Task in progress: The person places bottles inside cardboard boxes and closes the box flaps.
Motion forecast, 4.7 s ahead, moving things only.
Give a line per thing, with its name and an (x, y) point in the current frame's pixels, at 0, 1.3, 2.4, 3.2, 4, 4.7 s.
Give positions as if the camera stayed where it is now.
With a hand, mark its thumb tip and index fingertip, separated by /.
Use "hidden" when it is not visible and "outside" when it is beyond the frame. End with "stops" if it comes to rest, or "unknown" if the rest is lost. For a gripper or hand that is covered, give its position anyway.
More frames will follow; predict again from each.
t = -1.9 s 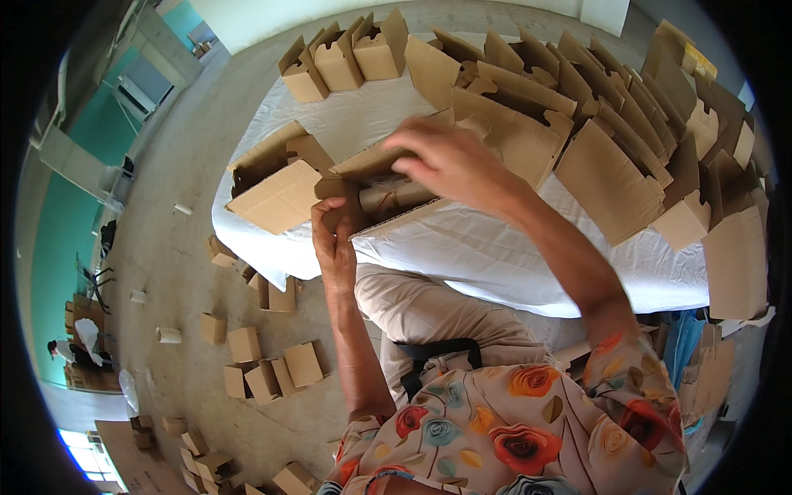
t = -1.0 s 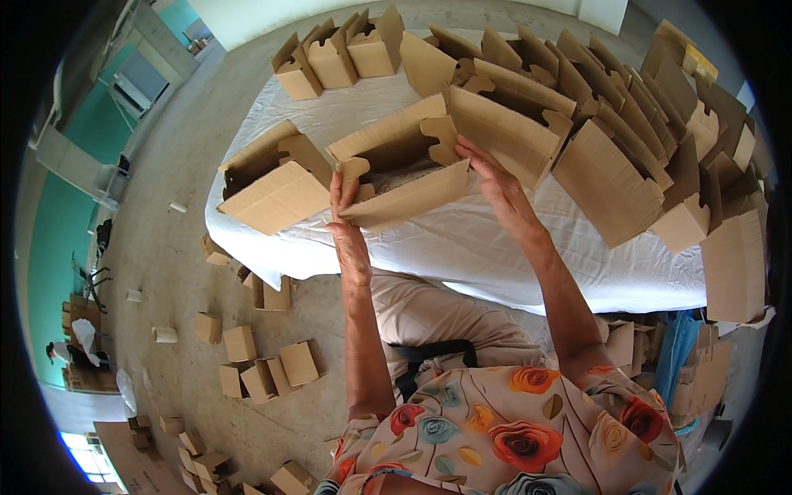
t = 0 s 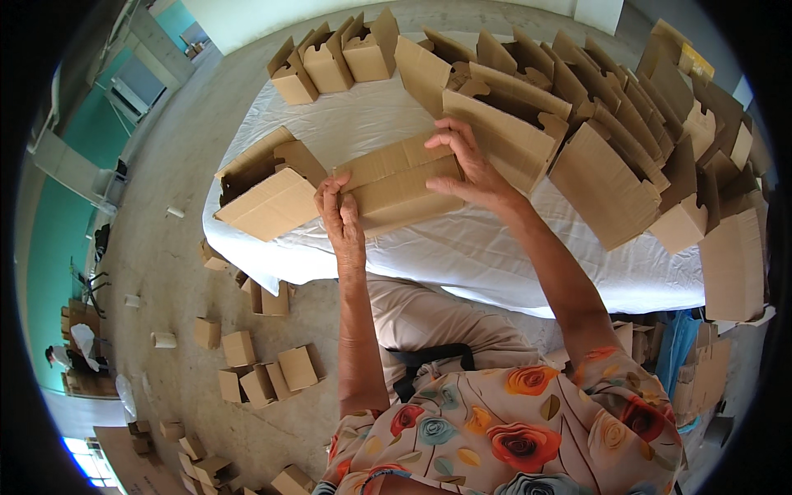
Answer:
brown cardboard box: (398, 183) (477, 149) stops
brown cardboard box: (267, 184) (274, 177) (297, 134) (281, 115) (243, 67) (243, 67)
brown cardboard box: (291, 73) (291, 73) (291, 73) (341, 86) (292, 36) (301, 14)
plastic-wrapped white bottle: hidden hidden (285, 53) hidden hidden (298, 29)
left hand: (346, 198)/(344, 176) (271, 196)/(275, 193) (290, 167)/(288, 148) (273, 136)/(280, 126) (274, 40)/(271, 37) (266, 38)/(271, 29)
right hand: (432, 184)/(432, 147) (337, 175)/(328, 155) (334, 99)/(335, 95) (323, 94)/(331, 93) (291, 63)/(301, 56) (293, 11)/(299, 10)

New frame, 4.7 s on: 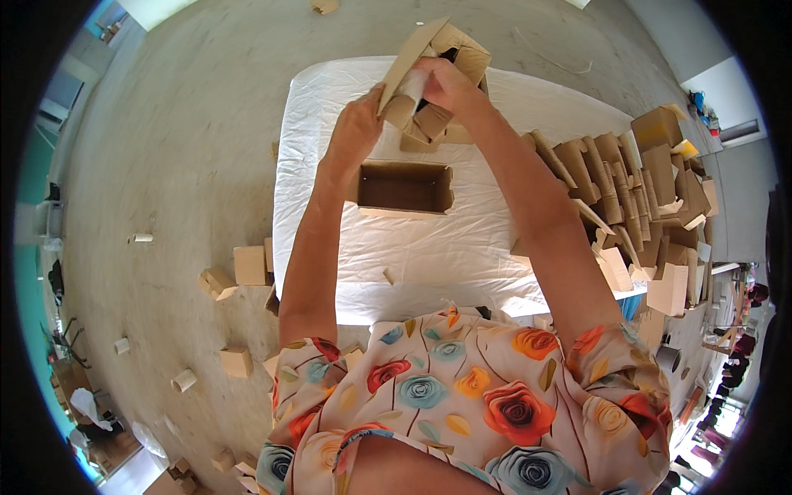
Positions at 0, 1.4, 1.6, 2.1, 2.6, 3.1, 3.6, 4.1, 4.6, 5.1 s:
brown cardboard box: (433, 82) (405, 106) (431, 99) (525, 120) (531, 190) (498, 223) (489, 227) (472, 217) (477, 229) (495, 227)
plastic-wrapped white bottle: (410, 89) (390, 105) (402, 102) (501, 139) (521, 210) (492, 229) (496, 234) (499, 223) (501, 212) (503, 203)
left hand: (381, 105)/(379, 85) (351, 121)/(355, 103) (361, 117)/(369, 96) (456, 133)/(461, 113) (514, 190)/(515, 120) (470, 180)/(473, 177) (455, 186)/(457, 182) (454, 193)/(457, 184) (448, 198)/(455, 184) (460, 181)/(464, 165)
right hand: (408, 62)/(404, 54) (379, 106)/(380, 91) (408, 83)/(397, 77) (521, 115)/(510, 104) (503, 170)/(503, 164) (479, 235)/(492, 212) (493, 215)/(494, 205) (472, 224)/(471, 213) (458, 228)/(462, 220) (497, 222)/(500, 196)

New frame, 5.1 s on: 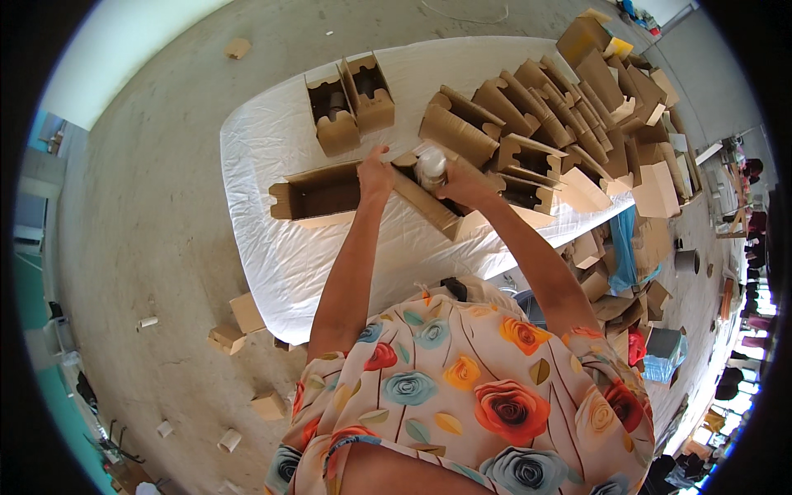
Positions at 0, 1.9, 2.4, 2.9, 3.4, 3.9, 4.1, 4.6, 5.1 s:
brown cardboard box: (321, 194) (340, 247) (347, 238) (349, 239) (352, 235) (294, 213) (247, 209) stops
brown cardboard box: (439, 194) (413, 181) (413, 181) (413, 181) (413, 181) (413, 181) (413, 181) (411, 185) (405, 232)
plastic-wrapped white bottle: (431, 168) (355, 245) (355, 245) hidden hidden hidden hidden hidden hidden
left hand: (386, 164)/(386, 149) (340, 272)/(334, 268) (342, 265)/(332, 253) (338, 257)/(315, 231) (348, 261)/(332, 226) (306, 244)/(270, 221) (267, 228)/(229, 222) (305, 210)/(287, 197) (386, 251)/(389, 231)
right hand: (431, 188)/(427, 163) (385, 237)/(368, 221) (394, 247)/(381, 224) (386, 237)/(376, 209) (386, 238)/(376, 210) (401, 217)/(392, 198) (429, 188)/(423, 168) (442, 193)/(439, 176) (433, 202)/(432, 189)

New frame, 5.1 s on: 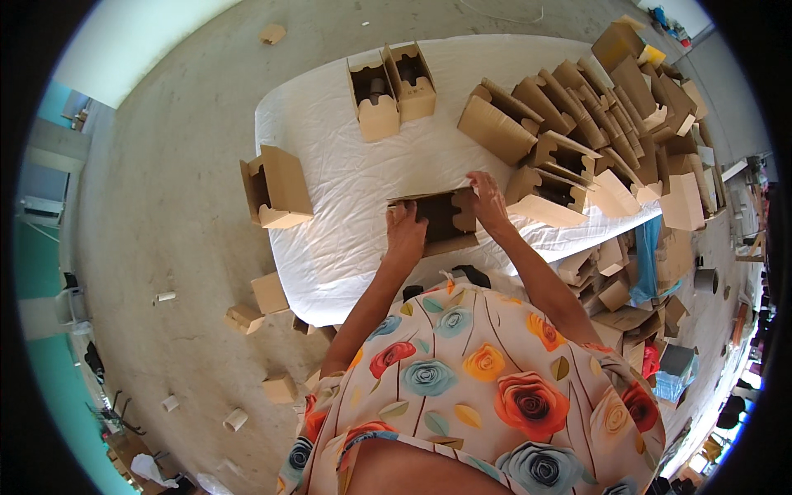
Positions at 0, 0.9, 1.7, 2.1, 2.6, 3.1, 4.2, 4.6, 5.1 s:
brown cardboard box: (439, 220) (421, 211) (426, 204) (430, 210) (431, 206) hidden (419, 207) stops
brown cardboard box: (374, 98) (374, 98) (372, 98) (396, 101) (374, 114) (358, 140) stops
plastic-wrapped white bottle: (376, 88) (376, 88) hidden hidden hidden (386, 63) (416, 202) stops
left hand: (419, 238)/(423, 218) (408, 245)/(386, 206) (432, 256)/(399, 211) stops
right hand: (469, 192)/(469, 179) (454, 215)/(457, 182) (370, 92)/(373, 88) (374, 108)/(377, 107) (360, 102)/(362, 105) (374, 65)/(384, 53) (410, 212)/(396, 202) (483, 188)/(477, 162) (455, 208)/(453, 171)

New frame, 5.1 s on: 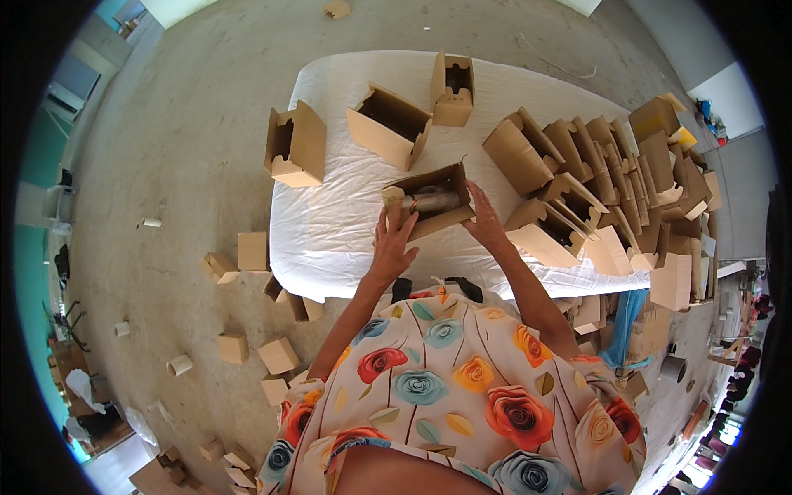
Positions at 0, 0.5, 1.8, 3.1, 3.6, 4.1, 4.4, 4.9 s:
brown cardboard box: (428, 202) (424, 198) (364, 231) (284, 222) stops
brown cardboard box: (389, 126) (389, 126) (389, 126) (412, 193) (405, 196) stops
left hand: (413, 250)/(413, 212) (410, 229)/(380, 186) (365, 271)/(335, 239) (390, 215)/(393, 200) (388, 230)/(383, 187) (394, 239)/(388, 196) (378, 235)/(384, 201) (392, 236)/(387, 198)
right hand: (459, 217)/(468, 181) (457, 211)/(467, 180) (452, 205)/(469, 178) (444, 215)/(444, 210) (453, 208)/(457, 191) (459, 87)/(463, 85) (451, 99)/(456, 102) (443, 88)/(440, 87)

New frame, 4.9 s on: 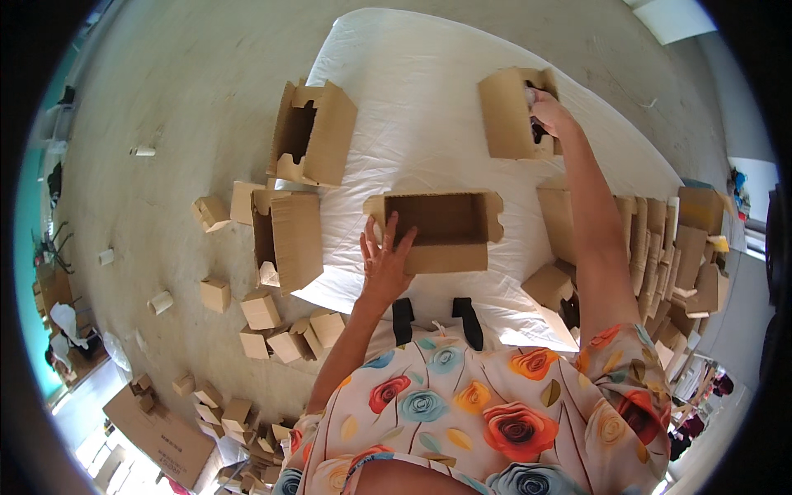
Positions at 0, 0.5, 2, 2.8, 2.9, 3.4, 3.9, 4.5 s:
brown cardboard box: (434, 230) (436, 229) (446, 227) (446, 224) (446, 222) (446, 215) (452, 212) (392, 142)
plastic-wrapped white bottle: (533, 105) (528, 226) (451, 251) (451, 251) (451, 251) hidden hidden hidden
left hand: (409, 271)/(415, 231) (407, 264)/(418, 243) (410, 253)/(410, 233) (430, 269)/(431, 236) (423, 260)/(422, 225) (414, 227)/(406, 185) (420, 235)/(426, 206) (399, 179)/(368, 150)
right hand: (517, 101)/(512, 96) (534, 242)/(549, 220) (492, 261)/(494, 244) (475, 273)/(476, 250) (476, 268)/(479, 245) (480, 242)/(494, 209) (478, 238)/(488, 221) (516, 173)/(532, 155)

